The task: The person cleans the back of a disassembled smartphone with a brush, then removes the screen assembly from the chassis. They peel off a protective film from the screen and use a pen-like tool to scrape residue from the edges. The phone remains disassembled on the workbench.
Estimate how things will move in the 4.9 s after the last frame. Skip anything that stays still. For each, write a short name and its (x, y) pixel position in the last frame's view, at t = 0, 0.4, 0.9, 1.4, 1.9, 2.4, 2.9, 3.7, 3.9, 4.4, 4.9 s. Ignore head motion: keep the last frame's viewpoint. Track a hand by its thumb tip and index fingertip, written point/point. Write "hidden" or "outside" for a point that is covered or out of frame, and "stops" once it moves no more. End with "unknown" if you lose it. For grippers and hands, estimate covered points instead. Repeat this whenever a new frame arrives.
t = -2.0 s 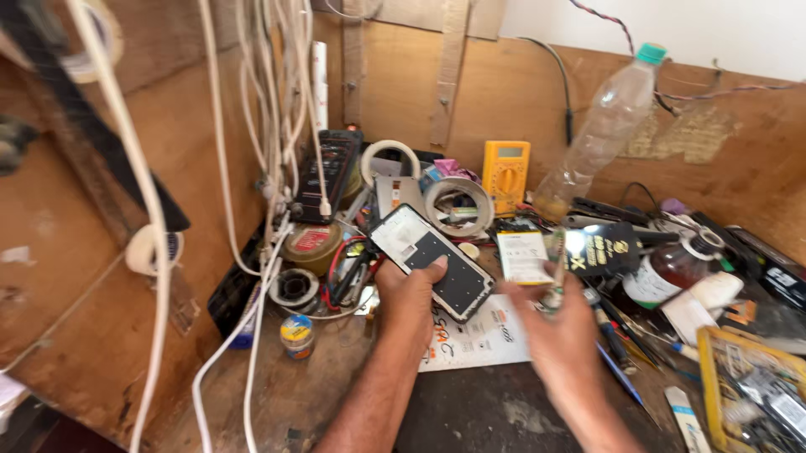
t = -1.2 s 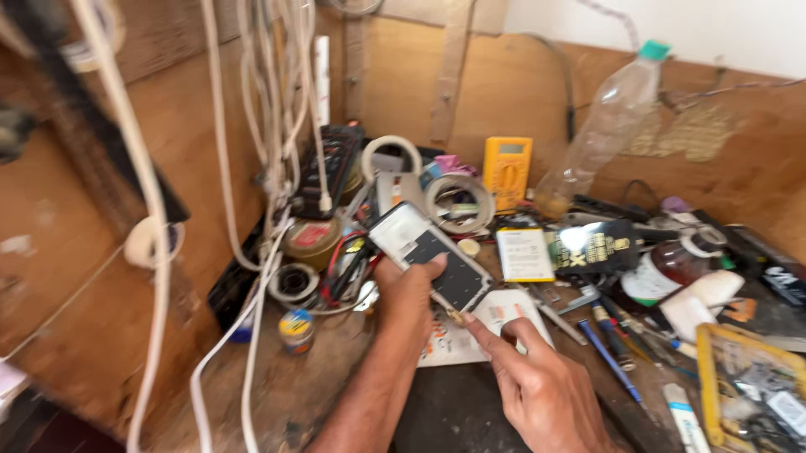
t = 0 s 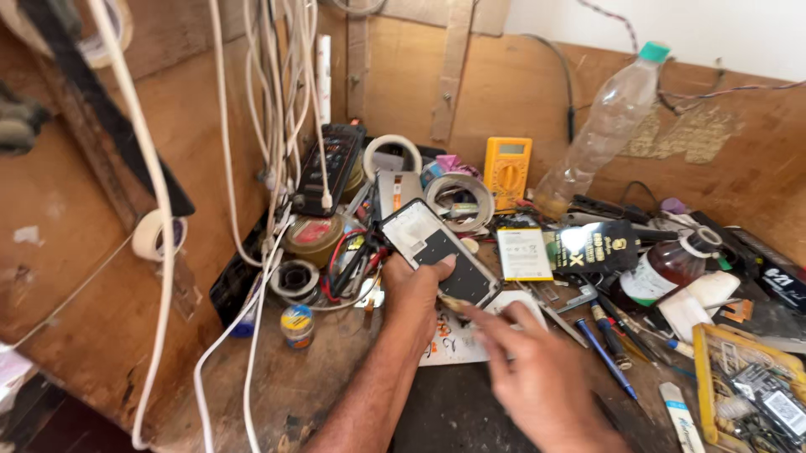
disassembled smartphone chassis: (440, 258) (435, 259) (428, 264) (432, 261) (436, 266) (445, 274) (449, 280) (458, 277) (472, 281) (484, 276) (479, 273)
cleaning toothbrush: (481, 315) (507, 299) (546, 286) (532, 302) (525, 304) (511, 297) (501, 291) (524, 287) (545, 290) (561, 297) (557, 299)
left hand: (451, 263)/(441, 237) (446, 258)/(436, 239) (437, 260)/(424, 237) (436, 258)/(426, 233) (443, 262)/(438, 240) (453, 278)/(450, 252) (456, 284)/(455, 254) (457, 278)/(462, 260) (458, 270)/(464, 258) (450, 264)/(463, 251) (445, 268)/(449, 249)
right hand: (485, 341)/(467, 306) (513, 327)/(498, 308) (549, 310)/(546, 281) (522, 319)/(515, 311) (524, 319)/(521, 288) (510, 307)/(503, 283) (491, 302)/(487, 279) (505, 294)/(504, 306) (514, 293)/(512, 300) (527, 296)/(528, 306) (534, 288)/(526, 308)

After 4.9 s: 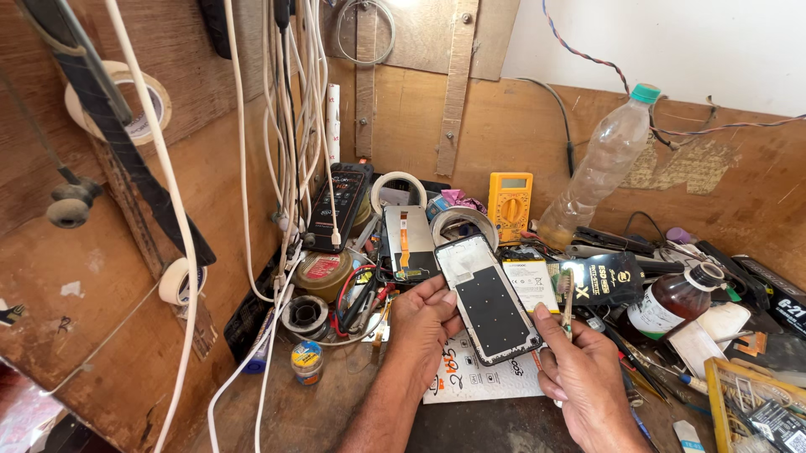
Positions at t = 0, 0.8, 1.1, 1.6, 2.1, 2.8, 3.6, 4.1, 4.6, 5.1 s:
disassembled smartphone chassis: (487, 299) (489, 300) (494, 319) (499, 279) (503, 283) (482, 327) (465, 349) (469, 357) (470, 368) (472, 370)
cleaning toothbrush: (567, 325) (568, 324) (577, 315) (600, 306) (579, 299) (560, 295) (537, 310) (496, 279) (475, 298) (484, 287)
left hand: (454, 295)/(458, 275) (462, 290)/(461, 277) (451, 285)/(433, 265) (448, 284)/(444, 269) (431, 277)/(449, 283) (439, 266)/(451, 275) (464, 299)/(472, 281) (472, 309)/(477, 295) (475, 317)/(474, 308) (475, 321)/(475, 314)
right hand: (543, 314)/(536, 334) (537, 320)/(532, 327) (550, 317)/(548, 326) (568, 290)/(559, 307) (541, 285)/(541, 298) (529, 303)/(528, 318) (505, 316)/(508, 332) (486, 283)/(483, 271) (492, 306)/(479, 285) (488, 297)/(483, 276)

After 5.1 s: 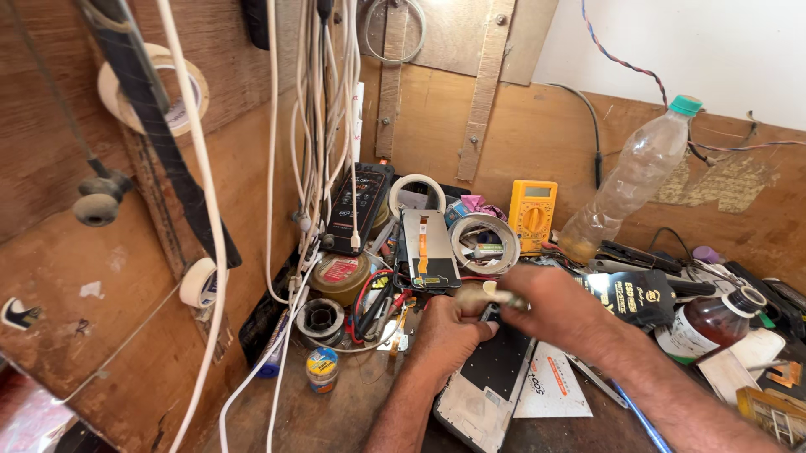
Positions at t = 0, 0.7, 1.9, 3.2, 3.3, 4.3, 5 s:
cleaning toothbrush: (501, 297) (510, 292) (530, 287) (543, 281) (536, 293) (502, 300) (530, 294)
right hand: (506, 308)/(501, 286) (504, 301)/(504, 293) (521, 302)/(520, 295) (524, 300)/(519, 293) (517, 308)/(518, 298) (514, 321)/(513, 304) (519, 309)/(520, 301)

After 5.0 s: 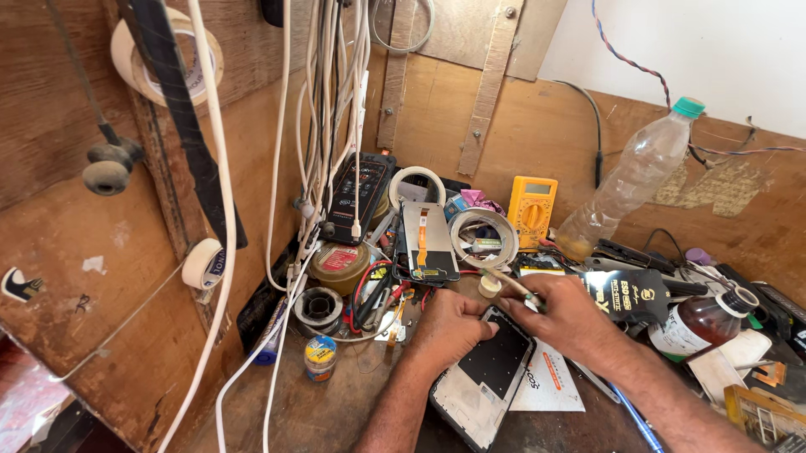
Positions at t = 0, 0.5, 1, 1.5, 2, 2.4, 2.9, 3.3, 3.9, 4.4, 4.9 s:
disassembled smartphone chassis: (482, 377) (483, 379) (484, 367) (481, 361) (483, 332) (495, 332) (508, 335) stops
cleaning toothbrush: (519, 291) (511, 296) (557, 268) (547, 255) (552, 283) (553, 281) (560, 289) (568, 320) stops
left hand: (493, 331)/(493, 320) (491, 332)/(490, 319) (495, 317)/(501, 300) (489, 316)/(498, 297) (469, 283)/(469, 264) (473, 289)/(471, 272) (478, 294)/(482, 279) (477, 294)/(480, 279) (477, 296)/(478, 281) (478, 296)/(478, 279) (468, 289)/(477, 282)
right hand: (507, 305)/(509, 298) (503, 311)/(500, 297) (530, 287)/(532, 301) (521, 271)/(528, 292) (519, 288)/(516, 298) (520, 286)/(518, 296) (530, 294)/(526, 305) (533, 319)/(530, 335) (532, 319)/(529, 341) (533, 326)/(528, 341) (539, 327)/(530, 338)

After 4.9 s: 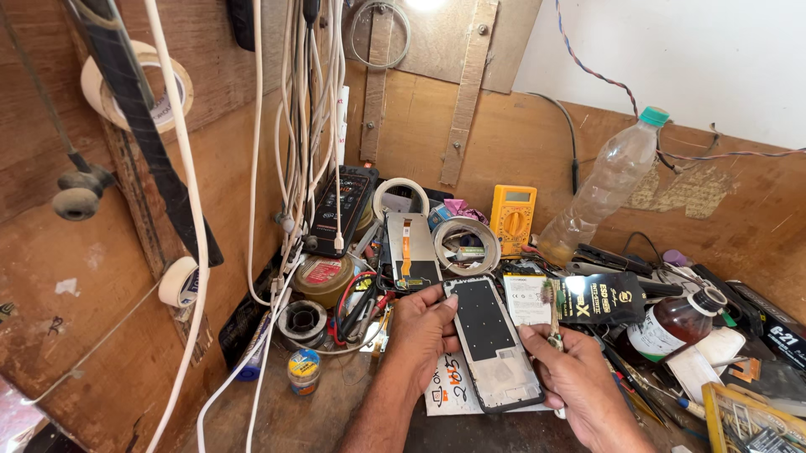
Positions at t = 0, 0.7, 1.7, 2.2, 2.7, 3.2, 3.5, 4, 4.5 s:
disassembled smartphone chassis: (492, 344) (490, 359) (486, 366) (487, 361) (499, 349) (520, 326) (515, 328) (524, 330) (506, 357)
cleaning toothbrush: (554, 332) (559, 319) (540, 277) (553, 323) (547, 336) (559, 316) (542, 320) (528, 312) (527, 315)
phone screen assembly with orange flex cable: (412, 249) (412, 249) (412, 249) (412, 249) (412, 249) (412, 249) (412, 249) (419, 235) (432, 242)
left hand: (454, 298)/(463, 291) (471, 311)/(471, 288) (474, 320)/(477, 296) (471, 315)/(472, 292) (466, 303)/(461, 281) (393, 277)/(388, 253) (421, 246)/(377, 226) (422, 264)/(375, 219) (431, 264)/(363, 210)
right hand: (524, 334)/(517, 345) (524, 321)/(528, 330) (516, 282)/(518, 304) (531, 324)/(529, 347) (522, 341)/(519, 353) (537, 323)/(542, 330) (518, 320)/(543, 314) (529, 331)/(529, 308) (531, 331)/(542, 311)

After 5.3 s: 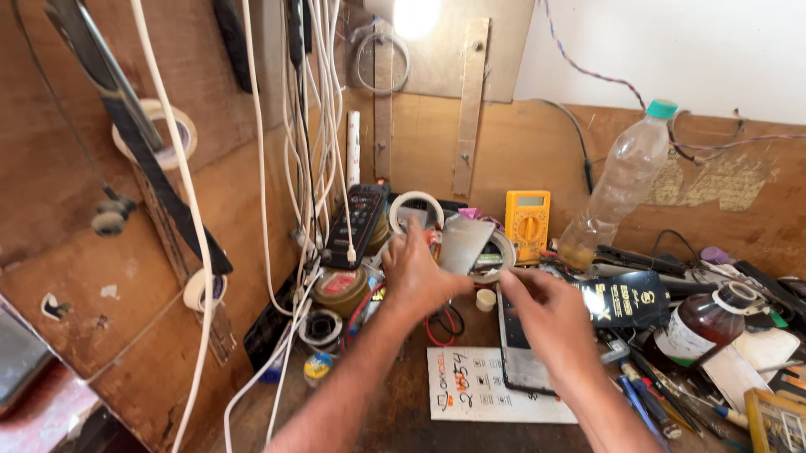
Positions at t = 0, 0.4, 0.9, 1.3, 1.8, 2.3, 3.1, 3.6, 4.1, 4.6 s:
phone screen assembly with orange flex cable: (461, 249) (456, 260) (441, 273) (442, 278) (429, 274) (423, 270) (426, 266) (443, 258) (468, 244) (497, 249)
left hand: (469, 285)/(407, 216) (478, 304)/(419, 225) (430, 250)/(427, 256) (437, 261)/(431, 258) (423, 260)/(421, 264) (430, 259)/(429, 263) (432, 262)/(432, 269) (424, 263)/(426, 270) (417, 260)/(421, 272) (409, 259)/(405, 249)
right hand: (508, 275)/(501, 279) (480, 273)/(480, 273) (480, 269)/(475, 269) (475, 277)/(478, 273) (457, 272)/(485, 263) (431, 290)/(465, 264) (446, 291)/(470, 272) (454, 282)/(493, 264) (478, 269)/(518, 256) (523, 264)/(519, 260)

